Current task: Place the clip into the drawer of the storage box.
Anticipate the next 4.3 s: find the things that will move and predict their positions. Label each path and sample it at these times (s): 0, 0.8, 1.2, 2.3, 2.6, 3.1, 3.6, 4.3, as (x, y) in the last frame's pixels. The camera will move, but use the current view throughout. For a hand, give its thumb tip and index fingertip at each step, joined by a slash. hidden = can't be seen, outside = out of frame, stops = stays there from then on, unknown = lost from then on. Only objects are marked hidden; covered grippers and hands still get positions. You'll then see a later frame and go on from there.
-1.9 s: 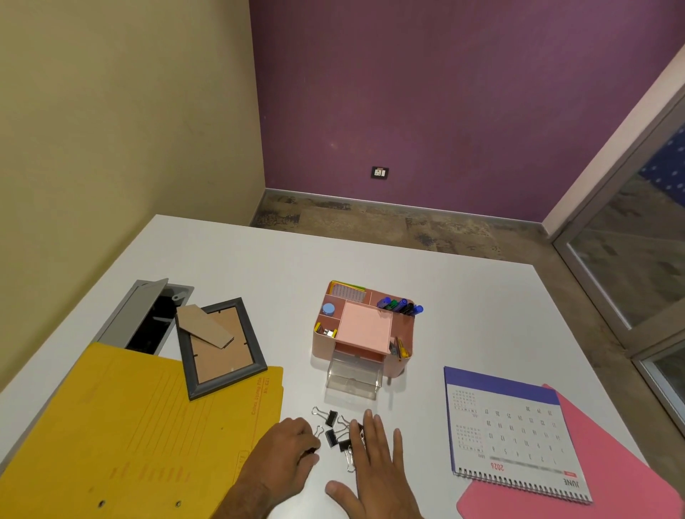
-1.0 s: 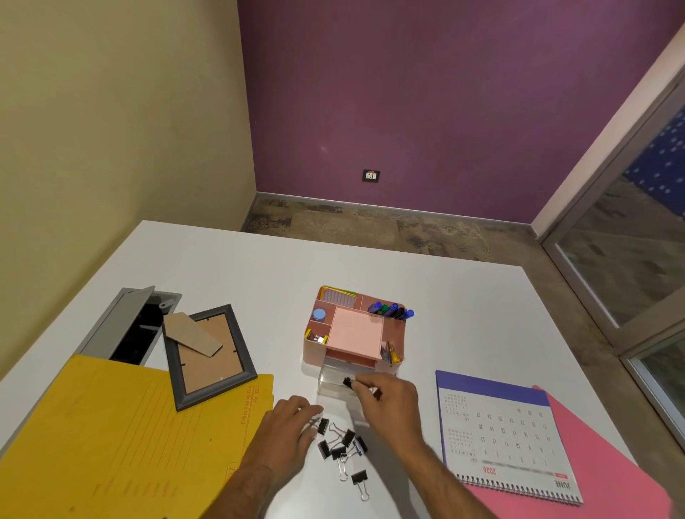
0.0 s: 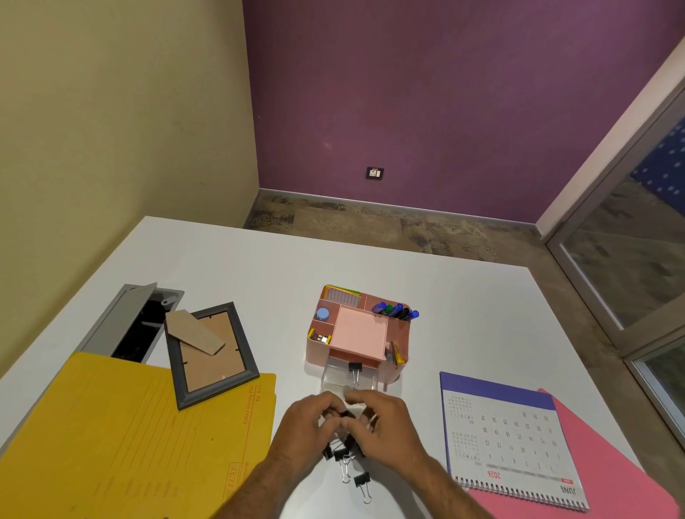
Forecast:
black binder clip: (346, 417) (342, 390) (340, 377) stops
black binder clip: (327, 453) (326, 445) (324, 446) (357, 385) hidden hidden hidden hidden
black binder clip: (350, 439) (350, 439) (350, 439) (350, 439) (351, 440) (344, 439) (356, 415) (384, 388)
left hand: (342, 422)/(344, 416) (339, 451)/(330, 436) (321, 458)/(320, 447) (346, 439)/(345, 420) (354, 440)/(356, 427) (353, 440)/(347, 433) (351, 417)/(356, 410) (349, 430)/(340, 414)
right hand: (343, 417)/(338, 397) (353, 390)/(343, 382) (352, 396)/(343, 374) (374, 398)/(365, 390) (366, 388)/(356, 385) (373, 386)/(361, 383) (359, 390)/(354, 377) (366, 385)/(358, 382)

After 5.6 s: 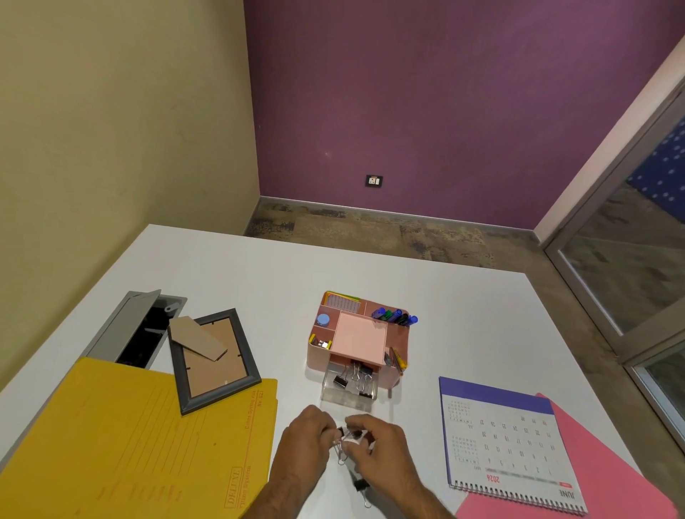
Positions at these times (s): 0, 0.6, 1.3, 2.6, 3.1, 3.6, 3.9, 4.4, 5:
black binder clip: (345, 434) (354, 390) hidden hidden hidden hidden hidden hidden hidden
black binder clip: (361, 486) (361, 486) (361, 486) (361, 486) (364, 485) (349, 472) (343, 438) (335, 414) (354, 385)
left hand: (336, 431)/(337, 437) (341, 422)/(340, 415) (354, 434)/(350, 413) (359, 443)/(351, 413) (365, 496)/(374, 473) (357, 478)/(349, 464) (345, 445)/(349, 440) (338, 421)/(336, 411) (322, 452)/(295, 405)
right hand: (344, 445)/(341, 424) (359, 397)/(353, 385) (354, 399)/(350, 392) (367, 429)/(362, 421) (351, 382)/(345, 379) (351, 377)/(340, 365) (353, 389)/(345, 381) (348, 413)/(341, 410) (356, 381)/(348, 379)

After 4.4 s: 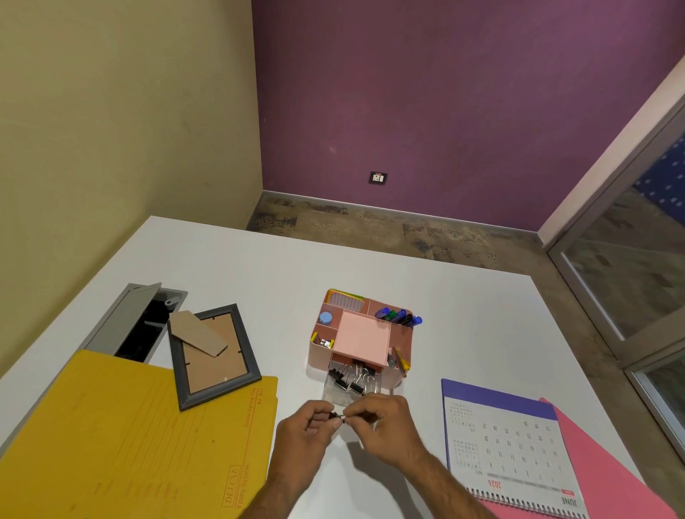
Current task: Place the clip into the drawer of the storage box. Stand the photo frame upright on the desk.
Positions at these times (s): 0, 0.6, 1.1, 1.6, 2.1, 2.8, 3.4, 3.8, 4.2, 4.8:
black binder clip: (336, 415) (357, 385) hidden hidden hidden hidden hidden hidden hidden hidden
pink desk organizer box: (362, 339) (362, 339) (362, 339) (362, 339) (362, 338) (362, 337) (360, 320) (356, 277) (355, 265) (354, 264)
clear plastic drawer: (351, 383) (351, 383) (351, 383) (351, 383) (355, 371) (355, 362) (357, 345) (354, 297) (352, 282) (352, 279)
left hand: (339, 423)/(337, 412) (322, 453)/(295, 403) (323, 458)/(296, 418) (340, 410)/(294, 354) (336, 366)/(314, 335) (331, 340)/(324, 327) (323, 328)/(316, 317) (322, 279)/(321, 275) (323, 264)/(322, 261) (325, 269)/(309, 262)
right hand: (349, 415)/(343, 411) (358, 381)/(350, 379) (355, 400)/(352, 386) (359, 412)/(416, 363) (371, 378)/(407, 354) (380, 367)/(404, 355) (393, 336)/(400, 328) (382, 288)/(387, 285) (380, 275)/(385, 272) (376, 280)/(394, 284)

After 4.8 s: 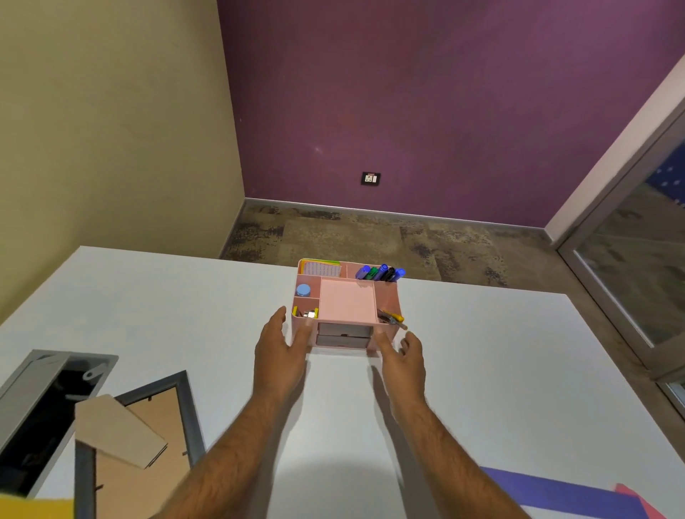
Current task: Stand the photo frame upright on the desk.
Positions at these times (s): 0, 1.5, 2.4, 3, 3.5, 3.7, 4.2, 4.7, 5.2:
black photo frame: (139, 460) (171, 453) outside outside outside outside outside outside (551, 434)
left hand: (306, 318)/(284, 305) (104, 432)/(134, 467) (312, 501)/(319, 501) outside outside outside outside (316, 511)/outside (448, 466)/(438, 437)
right hand: (379, 329)/(402, 328) (219, 512)/(207, 468) (413, 499)/(418, 475) outside outside outside outside outside (562, 449)/(555, 429)

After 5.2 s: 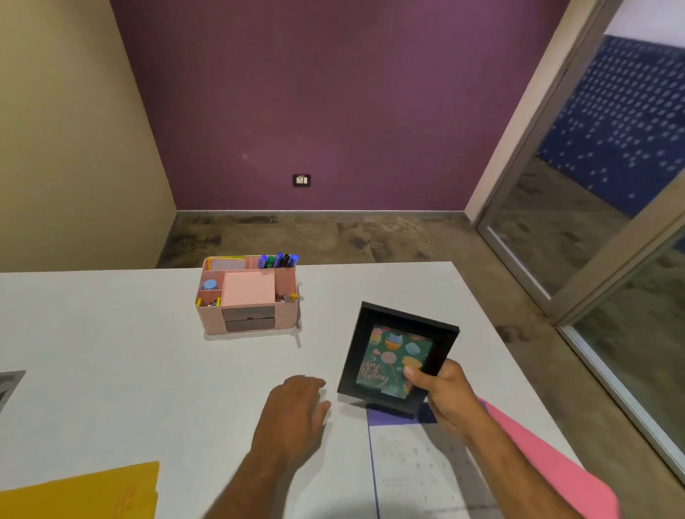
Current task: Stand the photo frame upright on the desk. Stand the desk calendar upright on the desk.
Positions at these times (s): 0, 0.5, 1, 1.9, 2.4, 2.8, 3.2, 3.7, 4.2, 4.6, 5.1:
black photo frame: (396, 360) (454, 292) (457, 271) stops
spiral-bound desk calendar: (433, 468) (433, 468) (433, 468) (433, 468) (433, 468) (433, 468) (436, 469) (398, 448) (311, 449) (271, 451) (269, 455)
left hand: (327, 401)/(324, 383) (364, 365)/(357, 354) (360, 367)/(358, 347) (363, 365)/(359, 347) (353, 376)/(344, 360) (369, 473)/(351, 445) outside/(363, 492) outside/(339, 481) (218, 462)/(222, 446) (168, 469)/(168, 449) (184, 483)/(152, 490)
right hand: (404, 369)/(402, 356) (462, 299)/(462, 289) (464, 280)/(464, 273) (472, 297)/(491, 282) (485, 370)/(499, 352) (488, 463)/(505, 470) (507, 490)/outside (487, 490)/(475, 496) (397, 431)/(392, 428) (352, 427)/(347, 416) (343, 442)/(357, 439)

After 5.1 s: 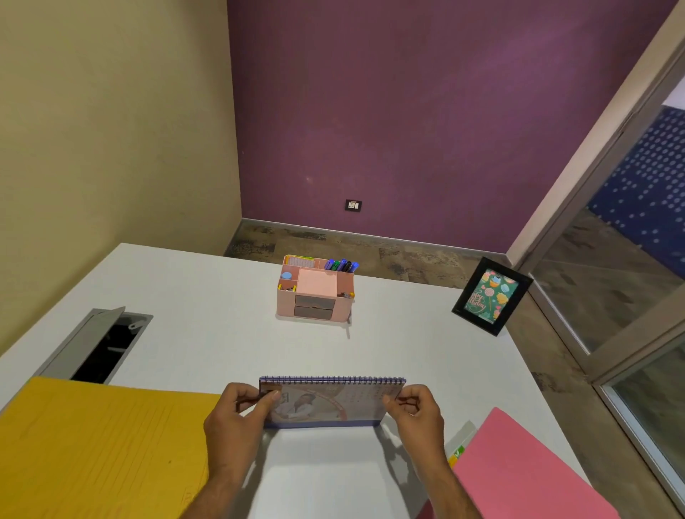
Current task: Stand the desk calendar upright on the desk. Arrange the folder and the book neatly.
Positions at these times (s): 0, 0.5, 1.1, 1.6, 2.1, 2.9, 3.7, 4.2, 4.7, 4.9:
spiral-bound desk calendar: (329, 401) (325, 414) (321, 409) (262, 354) (147, 259) (142, 258) (126, 256) stops
left hand: (277, 397)/(260, 395) (267, 430)/(273, 418) (263, 429)/(264, 405) (190, 371)/(179, 348) (89, 284)/(74, 266) (96, 283)/(85, 273) (85, 274)/(54, 266) (84, 297)/(47, 275) (29, 419)/outside (11, 454)/outside
right hand: (386, 401)/(398, 400) (383, 427)/(379, 416) (377, 426)/(369, 406) (306, 360)/(303, 337) (204, 260)/(199, 243) (186, 259)/(181, 249) (188, 257)/(199, 236) (162, 285)/(190, 259) (166, 392)/(197, 353) (174, 421)/(208, 379)

